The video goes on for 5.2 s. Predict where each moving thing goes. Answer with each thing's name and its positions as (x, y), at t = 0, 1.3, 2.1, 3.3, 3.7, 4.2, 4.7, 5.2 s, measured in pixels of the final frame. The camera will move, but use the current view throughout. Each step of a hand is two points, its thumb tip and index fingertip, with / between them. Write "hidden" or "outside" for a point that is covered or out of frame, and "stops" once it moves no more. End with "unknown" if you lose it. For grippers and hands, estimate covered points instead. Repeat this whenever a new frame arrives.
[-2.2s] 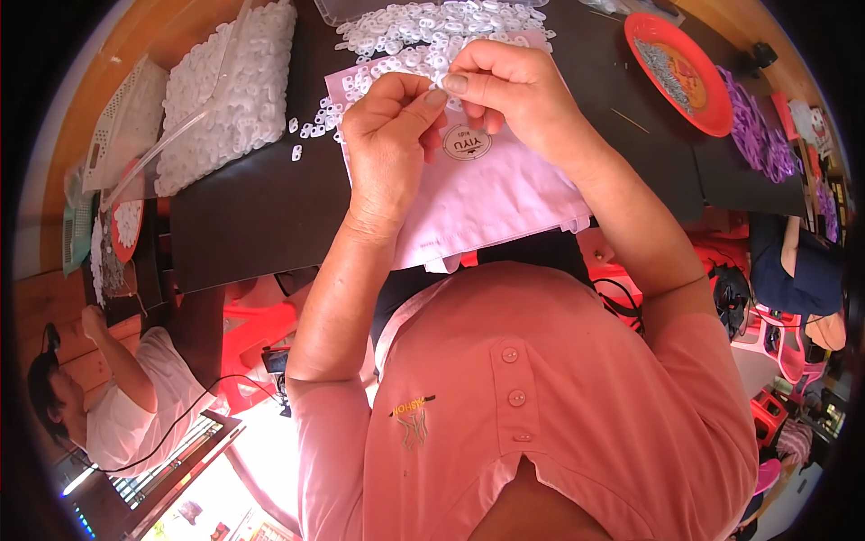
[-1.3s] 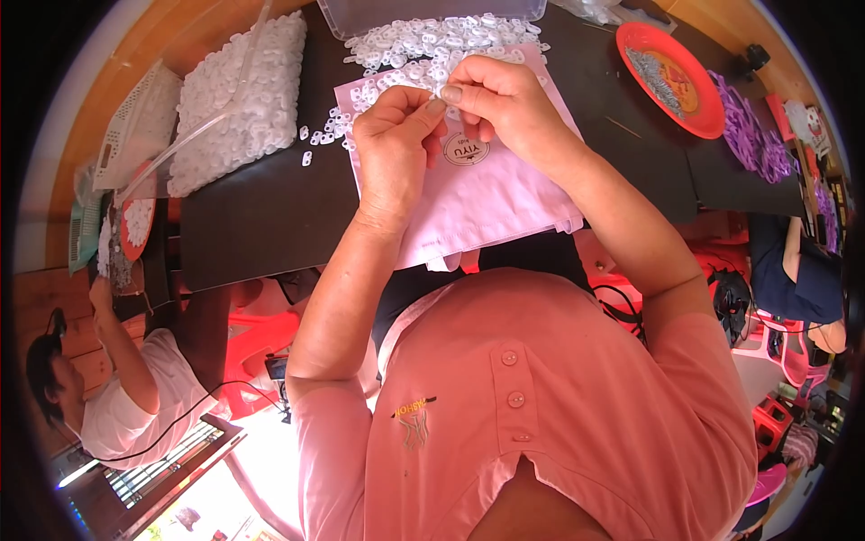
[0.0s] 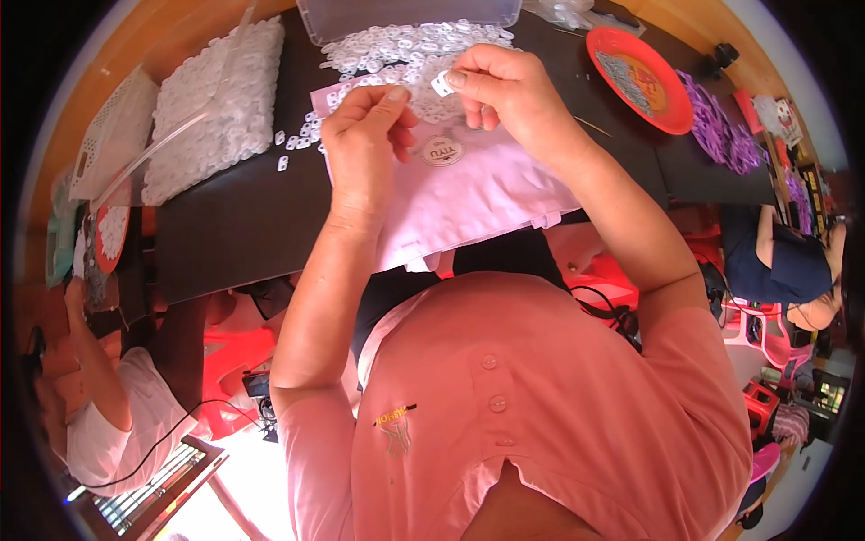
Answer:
small white plastic cord lock: (442, 84) (553, 79) (470, 121) (134, 51) hidden hidden hidden hidden
left hand: (398, 93)/(409, 99) (419, 106)/(422, 110) (470, 145)/(471, 102) (157, 54)/(140, 50) (384, 160)/(384, 150) (400, 143)/(402, 142) (415, 131)/(413, 131) (412, 142)/(413, 135)
right hand: (450, 81)/(457, 92) (550, 79)/(566, 80) (478, 116)/(496, 129) (456, 64)/(459, 79) (456, 63)/(459, 79) (439, 98)/(442, 103) (441, 126)/(439, 133) (436, 121)/(437, 126)

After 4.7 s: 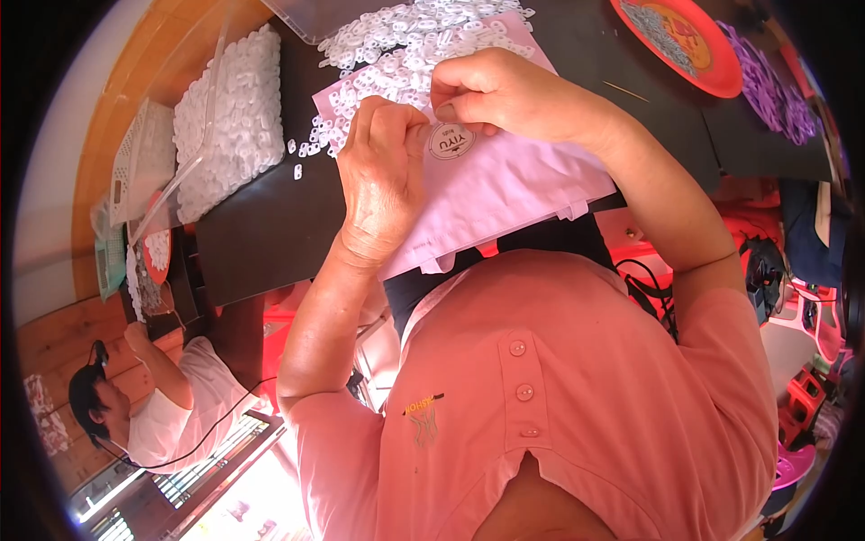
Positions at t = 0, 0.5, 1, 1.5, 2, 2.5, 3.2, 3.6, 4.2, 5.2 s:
left hand: (419, 123)/(416, 123) (419, 134)/(416, 128) (450, 128)/(445, 123) (418, 139)/(419, 132) (426, 127)/(422, 121) (438, 129)/(435, 127) (438, 115)/(431, 110) (430, 93)/(438, 102) (524, 383)/(670, 423) (297, 168)/(290, 171)
right hand: (445, 114)/(447, 120) (439, 110)/(443, 114) (449, 77)/(450, 81) (467, 88)/(466, 86) (462, 78)/(455, 74) (463, 74)/(458, 70) (463, 71)/(455, 66) (454, 87)/(438, 83) (470, 52)/(460, 51) (454, 81)/(450, 79)

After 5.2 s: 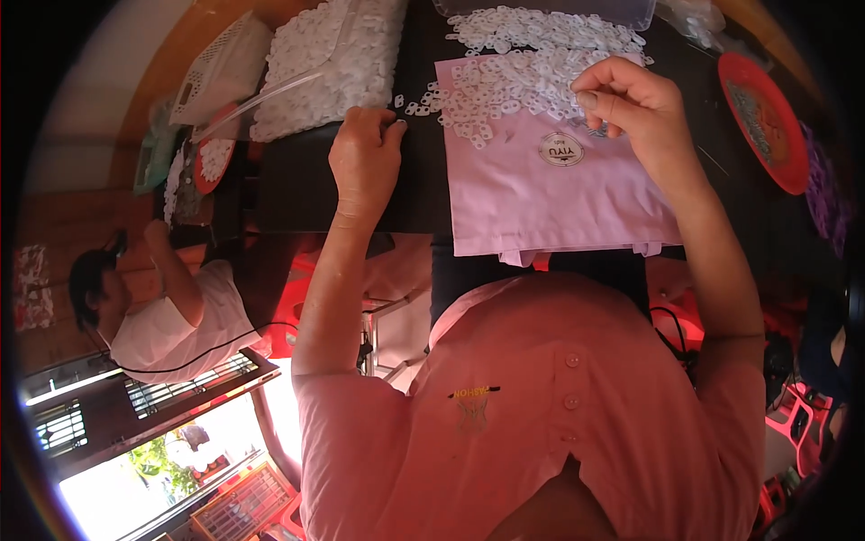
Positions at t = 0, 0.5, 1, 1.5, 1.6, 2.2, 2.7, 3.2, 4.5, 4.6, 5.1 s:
small white plastic cord lock insert: hidden (484, 101) (567, 76) (569, 74) (569, 74) (558, 83) (570, 84) (569, 88) (505, 60) (513, 62) (529, 67)
left hand: (396, 123)/(388, 123) (479, 103)/(475, 100) (559, 75)/(559, 69) (559, 77)/(559, 66) (560, 77)/(559, 68) (555, 86)/(555, 80) (546, 74)/(560, 85) (553, 78)/(563, 83) (493, 60)/(505, 66) (498, 61)/(510, 68) (516, 66)/(524, 71)
right hand: (583, 98)/(579, 95) (575, 100)/(568, 95) (586, 85)/(582, 79) (589, 81)/(584, 74) unknown

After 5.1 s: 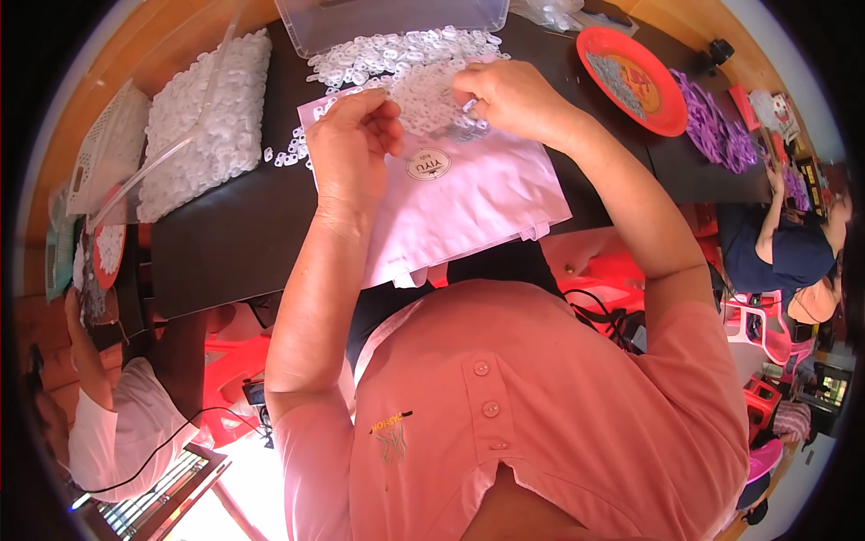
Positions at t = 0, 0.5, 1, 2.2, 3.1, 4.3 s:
small white plastic cord lock insert: (387, 92) (362, 81) (367, 83) (393, 86) hidden hidden
small white plastic cord lock: hidden hidden (389, 126) (405, 75) (413, 94) (408, 114)
left hand: (374, 94)/(382, 98) (351, 86)/(366, 81) (351, 86)/(368, 82) (384, 89)/(387, 91) (429, 110)/(409, 82) (434, 120)/(405, 104)
right hand: (475, 105)/(464, 96) (378, 139)/(378, 135) (397, 118)/(395, 110) (418, 70)/(412, 73) (425, 78)/(420, 89) (415, 98)/(419, 119)

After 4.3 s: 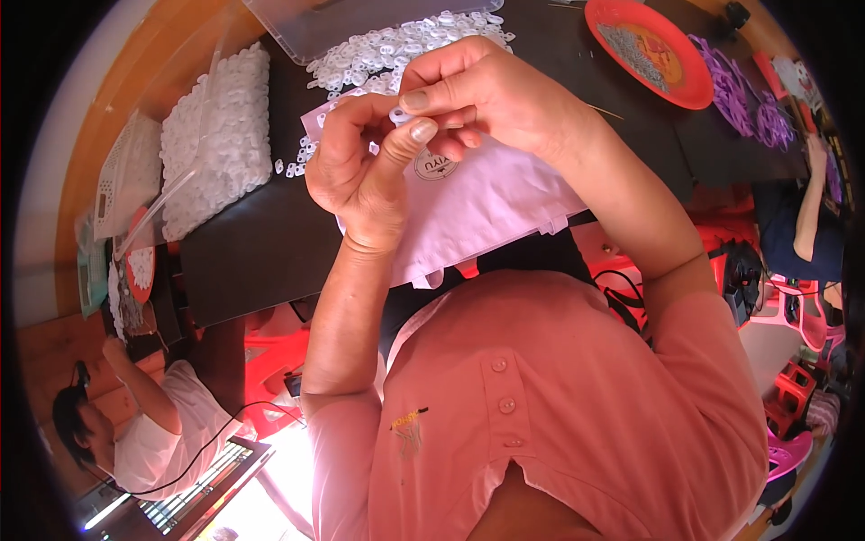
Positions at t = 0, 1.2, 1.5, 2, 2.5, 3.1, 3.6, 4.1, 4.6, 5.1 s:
small white plastic cord lock: (401, 116) (396, 116) (403, 98) (410, 97) (400, 100) hidden hidden hidden hidden hidden
left hand: (429, 119)/(398, 107) (424, 113)/(395, 104) (430, 108)/(400, 90) (432, 108)/(398, 92) (419, 105)/(392, 95) (211, 108)/(198, 105) (366, 175)/(376, 161) (410, 162)/(415, 156) (408, 152)/(409, 147) (385, 89)/(396, 96)
right hand: (404, 100)/(414, 119) (402, 100)/(410, 118) (409, 77)/(414, 97) (412, 76)/(417, 94) (402, 75)/(413, 99) (461, 2)/(465, 32) (434, 26)/(450, 56) (432, 32)/(448, 60) (422, 41)/(439, 62) (413, 83)/(405, 78)

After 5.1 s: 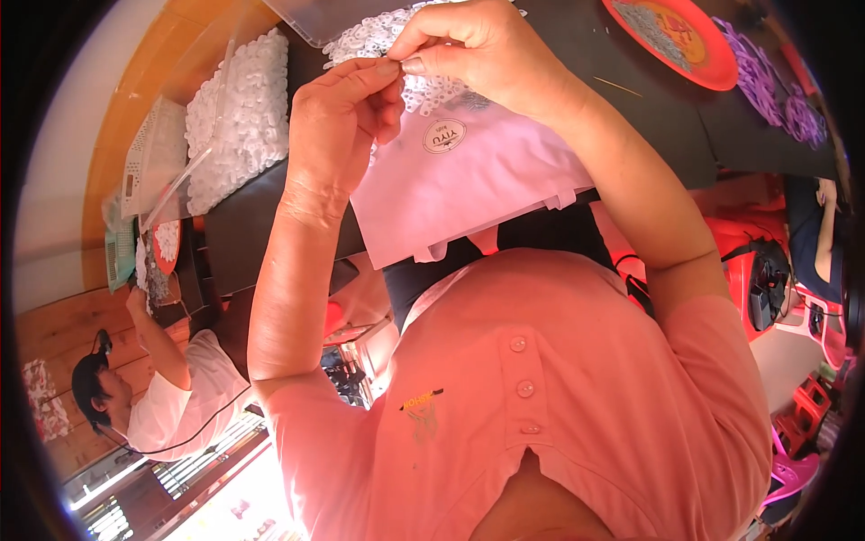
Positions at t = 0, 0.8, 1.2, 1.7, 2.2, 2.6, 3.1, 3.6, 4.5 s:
small white plastic cord lock insert: hidden (423, 82) (415, 67) (409, 70) (400, 63) (403, 66) (401, 66) (398, 72) (398, 73)
left hand: (388, 66)/(400, 72) (422, 92)/(421, 84) (417, 78)/(406, 68) (418, 79)/(410, 76) (394, 74)/(392, 62) (402, 72)/(404, 59) (401, 78)/(407, 78) (393, 76)/(400, 77) (393, 79)/(399, 81)
right hand: (412, 59)/(404, 54) (429, 53)/(426, 50) (421, 60)/(421, 61) (412, 67)/(413, 66) (412, 61)/(410, 56) (429, 59)/(413, 58) (424, 61)/(410, 55) stops

